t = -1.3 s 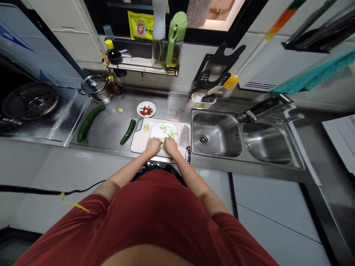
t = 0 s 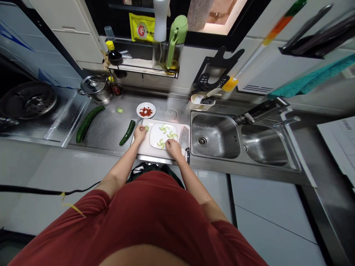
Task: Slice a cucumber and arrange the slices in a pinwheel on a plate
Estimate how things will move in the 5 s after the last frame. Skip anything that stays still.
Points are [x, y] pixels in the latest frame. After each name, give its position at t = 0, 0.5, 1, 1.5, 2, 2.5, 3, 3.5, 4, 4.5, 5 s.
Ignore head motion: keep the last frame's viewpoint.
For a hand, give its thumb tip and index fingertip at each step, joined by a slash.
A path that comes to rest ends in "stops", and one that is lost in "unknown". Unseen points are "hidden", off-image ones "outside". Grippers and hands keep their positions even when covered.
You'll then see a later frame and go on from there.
small stack of cucumber slices: [146, 129] [159, 123] [161, 124] [160, 127] [157, 123] [157, 121] [159, 121] [158, 120] [158, 128] [157, 131] [156, 132]
left hand: [147, 129]/[145, 128] [158, 125]/[156, 122] [157, 119]/[160, 125] [161, 122]/[162, 122] [159, 125]/[158, 118] [160, 123]/[158, 113] [159, 123]/[159, 113] [158, 123]/[159, 114] [156, 129]/[159, 124] [155, 131]/[158, 129] [156, 133]/[158, 132]
right hand: [168, 143]/[166, 144] [164, 126]/[162, 124] [165, 122]/[163, 124] [163, 124]/[160, 125] [161, 125]/[159, 126] [161, 124]/[161, 128] [162, 125]/[161, 127] [162, 125]/[160, 127] [159, 132]/[158, 134] [158, 134]/[158, 136] [158, 135]/[158, 133]

